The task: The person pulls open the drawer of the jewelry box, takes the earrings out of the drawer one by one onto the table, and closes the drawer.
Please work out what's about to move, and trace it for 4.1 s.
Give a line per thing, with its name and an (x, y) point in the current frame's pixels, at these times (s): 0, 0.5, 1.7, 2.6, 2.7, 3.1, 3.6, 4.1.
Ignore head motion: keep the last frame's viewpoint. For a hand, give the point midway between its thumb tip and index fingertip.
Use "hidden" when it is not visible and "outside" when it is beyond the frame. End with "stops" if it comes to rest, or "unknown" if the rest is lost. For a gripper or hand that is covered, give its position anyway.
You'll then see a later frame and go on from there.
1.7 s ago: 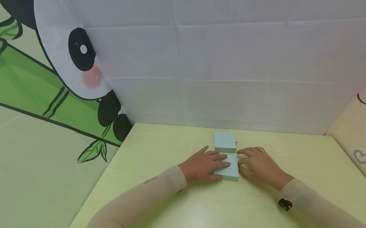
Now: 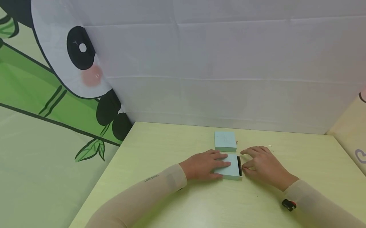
jewelry box drawer with black lining: (240, 167) (242, 167) (248, 169) stops
right hand: (238, 167) (242, 167) (254, 170) (255, 171) (256, 170) (252, 166) (244, 170) (242, 172)

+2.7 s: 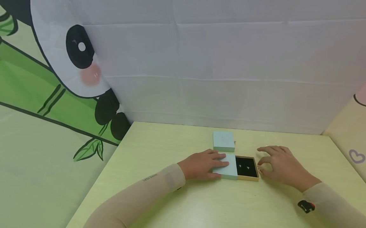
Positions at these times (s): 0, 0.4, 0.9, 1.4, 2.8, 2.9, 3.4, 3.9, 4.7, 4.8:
small silver earring: (248, 168) (248, 168) (248, 168) (246, 170) (247, 167) (247, 167) (248, 165) (259, 155) (270, 159) (270, 160)
right hand: (254, 169) (250, 164) (242, 168) (240, 171) (243, 169) (243, 169) (244, 166) (255, 157) (265, 161) (266, 162)

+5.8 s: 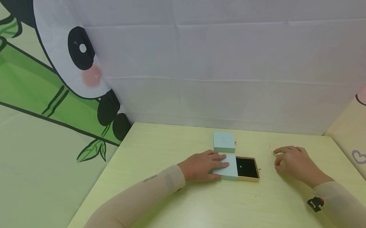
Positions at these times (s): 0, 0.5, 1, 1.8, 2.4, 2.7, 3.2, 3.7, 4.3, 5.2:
small silver earring: (241, 167) (241, 167) (241, 167) (241, 167) (241, 167) (248, 159) hidden hidden hidden (251, 139)
left hand: (219, 170) (220, 170) (219, 169) (220, 169) (224, 164) (227, 164) (228, 153) (228, 153) (221, 152) (220, 156)
right hand: (272, 167) (271, 167) (267, 162) (244, 162) (238, 161) (241, 160) (242, 148) (240, 147) (235, 145) (246, 143)

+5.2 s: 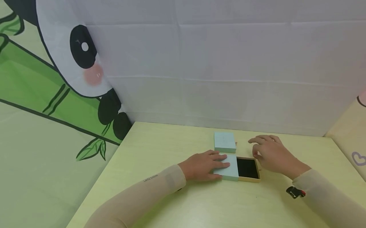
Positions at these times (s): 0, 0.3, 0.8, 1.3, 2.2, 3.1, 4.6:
jewelry box drawer with black lining: (248, 169) (248, 169) (248, 169) (248, 169) (248, 169) (250, 166) (248, 159)
small silver earring: (254, 156) (263, 155) (272, 153) (277, 153) hidden hidden hidden
left hand: (220, 170) (221, 167) (224, 161) (225, 159) (223, 162) (221, 168) (223, 164)
right hand: (250, 159) (258, 157) (268, 155) (273, 157) (268, 160) (255, 170) (245, 163)

